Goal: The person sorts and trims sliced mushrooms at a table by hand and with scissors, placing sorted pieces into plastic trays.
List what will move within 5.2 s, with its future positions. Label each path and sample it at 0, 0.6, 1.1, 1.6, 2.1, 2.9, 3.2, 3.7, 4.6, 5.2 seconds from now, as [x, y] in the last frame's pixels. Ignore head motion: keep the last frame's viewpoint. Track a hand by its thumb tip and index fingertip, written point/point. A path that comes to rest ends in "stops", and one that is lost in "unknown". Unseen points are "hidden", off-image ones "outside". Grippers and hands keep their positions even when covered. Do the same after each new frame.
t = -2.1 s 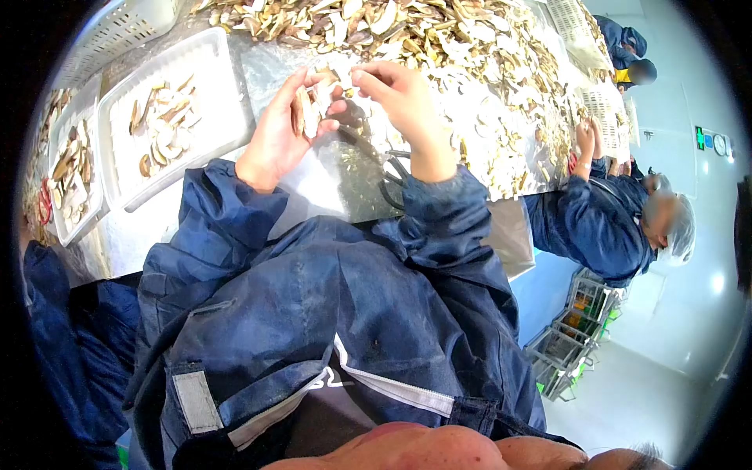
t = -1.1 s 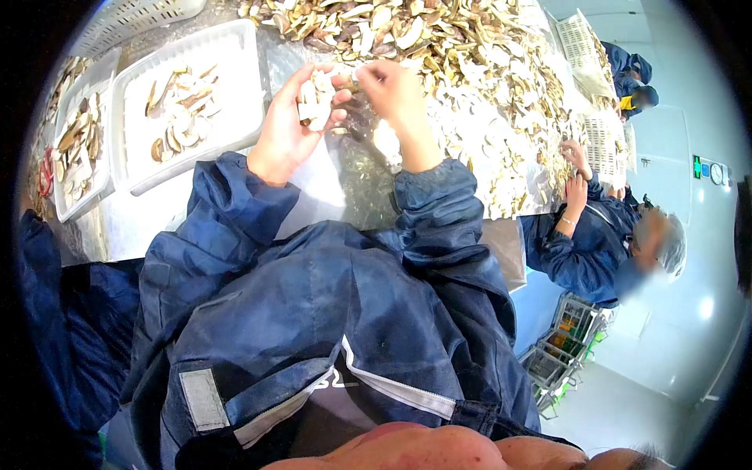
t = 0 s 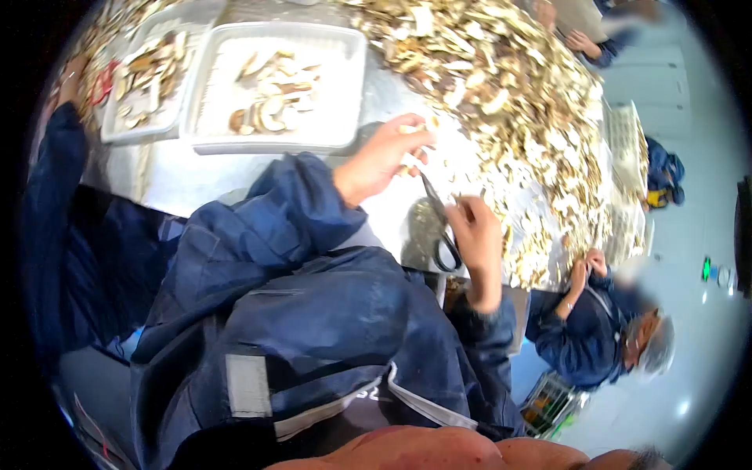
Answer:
black-handled scissors: [442, 223] [441, 223] [461, 223] [449, 211] [446, 231] [411, 196] stops
handful of mushroom slices: [416, 147] [416, 146] [423, 154] [423, 164] [426, 167] [283, 72] hidden hidden hidden hidden
small heap of mushroom scraps: hidden hidden hidden hidden hidden [472, 171] [485, 185] [537, 246] [522, 231] [522, 231]
left hand: [435, 136]/[433, 130] [440, 145]/[437, 136] [445, 156]/[442, 151] [448, 167]/[445, 163] [445, 171]/[448, 163] [267, 54]/[278, 33] [240, 93]/[257, 98] [236, 258]/[242, 266] [207, 228]/[207, 234] [215, 238]/[210, 240]
right hand: [451, 209]/[461, 205] [455, 256]/[463, 222] [443, 232]/[465, 208] [437, 222]/[460, 205] [440, 233]/[458, 222] [452, 197]/[465, 187] [444, 168]/[454, 157] [527, 224]/[534, 219] [479, 245]/[489, 236] [438, 299]/[439, 290]

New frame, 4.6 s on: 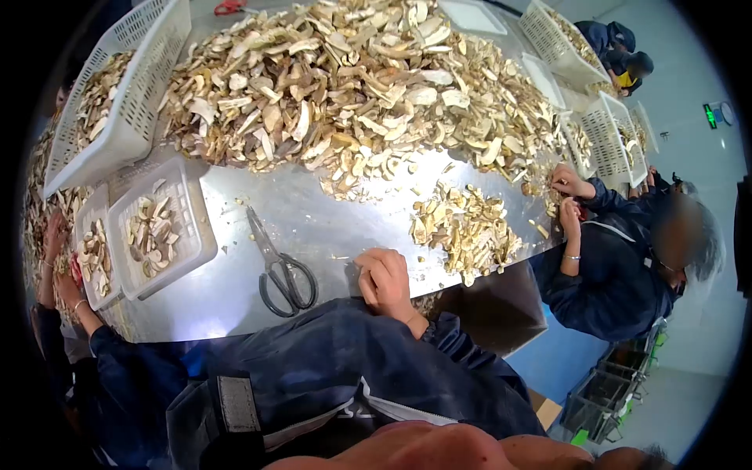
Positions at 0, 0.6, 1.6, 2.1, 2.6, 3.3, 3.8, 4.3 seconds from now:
handful of mushroom slices: hidden hidden hidden hidden hidden hidden [301, 258] [284, 269]
left hand: [185, 341]/[188, 345] [190, 347]/[190, 349] [262, 294]/[267, 292] [254, 284]/[262, 282] [326, 313]/[331, 307] [317, 281]/[326, 281] [299, 242]/[318, 243] [294, 260]/[306, 256]
right hand: [366, 273]/[363, 261] [372, 336]/[374, 325] [372, 343]/[369, 345] [381, 350]/[378, 349] [403, 344]/[400, 342] [417, 172]/[421, 173] [337, 223]/[339, 217] [387, 196]/[392, 195]

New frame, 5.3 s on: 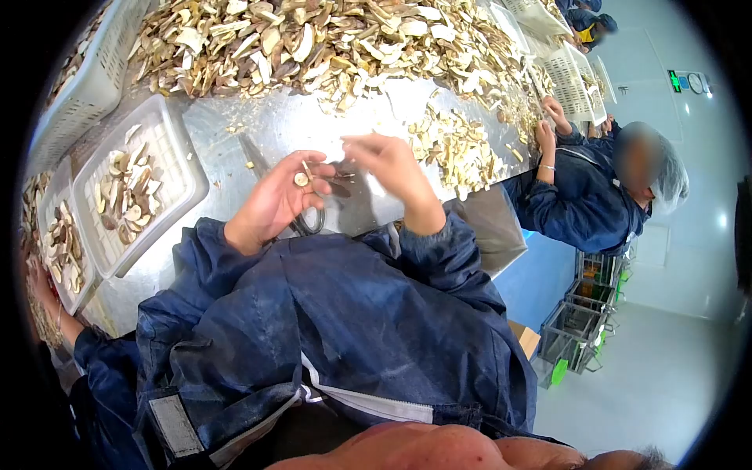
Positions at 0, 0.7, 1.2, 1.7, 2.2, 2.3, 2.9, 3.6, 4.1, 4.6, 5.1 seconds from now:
handful of mushroom slices: [302, 176] [299, 167] [298, 163] [290, 176] [299, 174] [296, 176] [302, 173] [294, 177] [296, 184] stops
left hand: [296, 152]/[323, 161] [313, 168]/[319, 162] [307, 164]/[310, 164] [292, 152]/[310, 154] [291, 153]/[316, 156] [290, 156]/[313, 159] [290, 143]/[320, 143] [285, 153]/[312, 157] [289, 155]/[315, 161] [280, 149]/[296, 164] [284, 150]/[307, 154]
right hand: [353, 147]/[350, 143] [343, 154]/[347, 150] [319, 178]/[318, 174] [372, 92]/[373, 84] [356, 133]/[355, 122] [383, 102]/[384, 96] [332, 156]/[332, 145] [380, 120]/[374, 111] [363, 113]/[364, 109] [376, 102]/[379, 103] [323, 140]/[315, 140]

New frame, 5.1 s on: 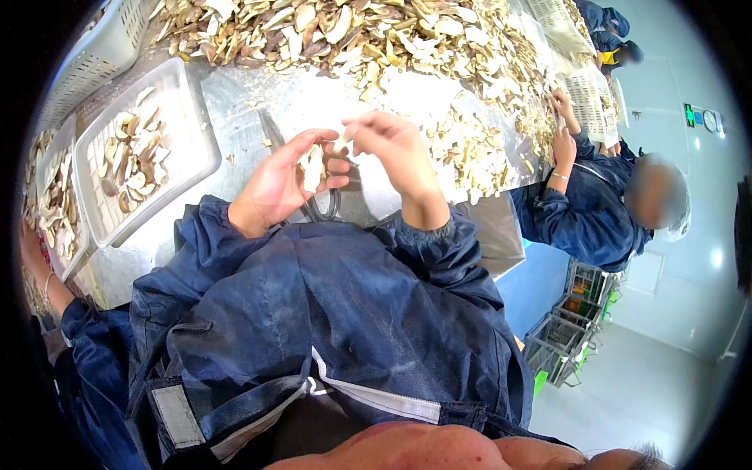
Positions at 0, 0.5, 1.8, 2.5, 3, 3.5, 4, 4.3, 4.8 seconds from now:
handful of mushroom slices: [311, 168] [303, 172] [307, 164] [304, 160] [302, 167] [315, 166] [319, 176] [323, 182] [190, 135]
left hand: [309, 132]/[333, 140] [310, 138]/[320, 151] [305, 130]/[329, 141] [301, 129]/[325, 128] [314, 139]/[323, 137] [340, 168]/[337, 171] [344, 186]/[340, 185] [346, 195]/[342, 192] [219, 124]/[217, 106]
right hand: [353, 128]/[344, 126] [390, 92]/[396, 92] [344, 132]/[344, 129] [375, 115]/[370, 113] [359, 130]/[355, 115] [341, 166]/[343, 162] [344, 176]/[346, 177] [348, 182]/[348, 185] [385, 128]/[392, 115]

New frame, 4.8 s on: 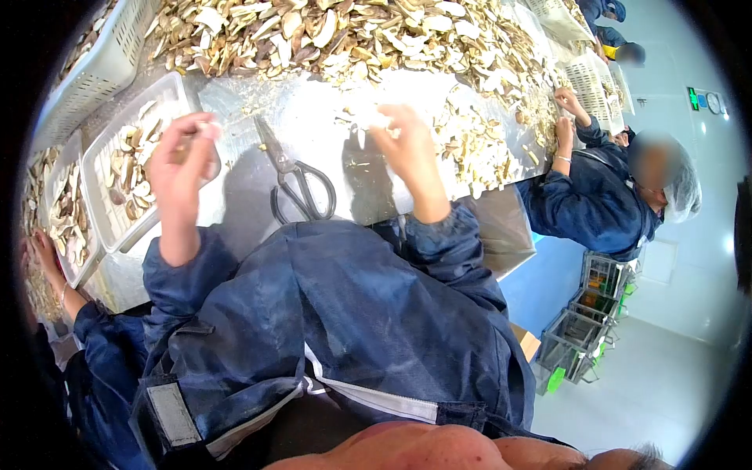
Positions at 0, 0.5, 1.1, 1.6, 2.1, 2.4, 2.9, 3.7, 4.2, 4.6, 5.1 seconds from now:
handful of mushroom slices: hidden hidden [309, 160] [314, 155] [312, 152] [310, 152] [309, 154] [302, 155] [287, 154] [283, 157] [293, 148]
left hand: [211, 131]/[209, 115] [131, 142]/[127, 131] [314, 143]/[327, 142] [309, 127]/[332, 128] [307, 133]/[325, 135] [300, 129]/[324, 134] [302, 131]/[319, 139] [299, 132]/[315, 137] [286, 135]/[300, 129] [285, 135]/[302, 132] [295, 127]/[309, 122]
right hand: [376, 125]/[382, 112] [378, 88]/[382, 87] [363, 107]/[367, 109] [347, 117]/[349, 117] [367, 101]/[369, 103] [338, 106]/[350, 107] [352, 111]/[362, 112] [367, 104]/[367, 102] [338, 128]/[338, 114] [378, 70]/[385, 64] [334, 120]/[336, 127]

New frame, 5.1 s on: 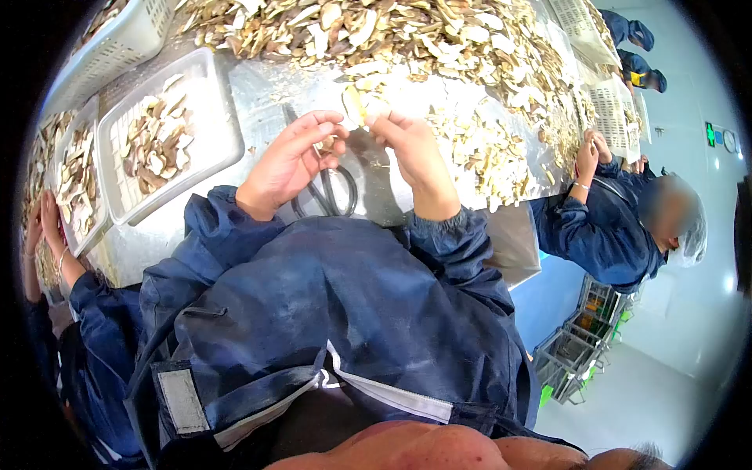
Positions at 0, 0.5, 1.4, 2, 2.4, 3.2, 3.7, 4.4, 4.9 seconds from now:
handful of mushroom slices: [323, 143] [321, 150] [312, 149] [315, 149] [315, 149] [316, 148] [327, 163] [328, 162] [310, 148]
yellowish mushroom slice: [354, 107] [348, 148] [310, 153] [311, 153] [308, 153] [312, 151] hidden hidden [302, 156]
left hand: [327, 122]/[341, 119] [343, 144]/[343, 154] [312, 119]/[330, 136] [313, 122]/[341, 127] [313, 122]/[336, 128] [318, 122]/[334, 121] [347, 151]/[345, 157] [346, 153]/[346, 160] [319, 124]/[336, 125]
right hand: [367, 120]/[368, 127] [356, 139]/[350, 139] [389, 102]/[397, 100] [390, 91]/[400, 83] [386, 101]/[394, 97] [374, 122]/[375, 134] [353, 146]/[356, 152] [355, 140]/[352, 145] [375, 49]/[386, 42]

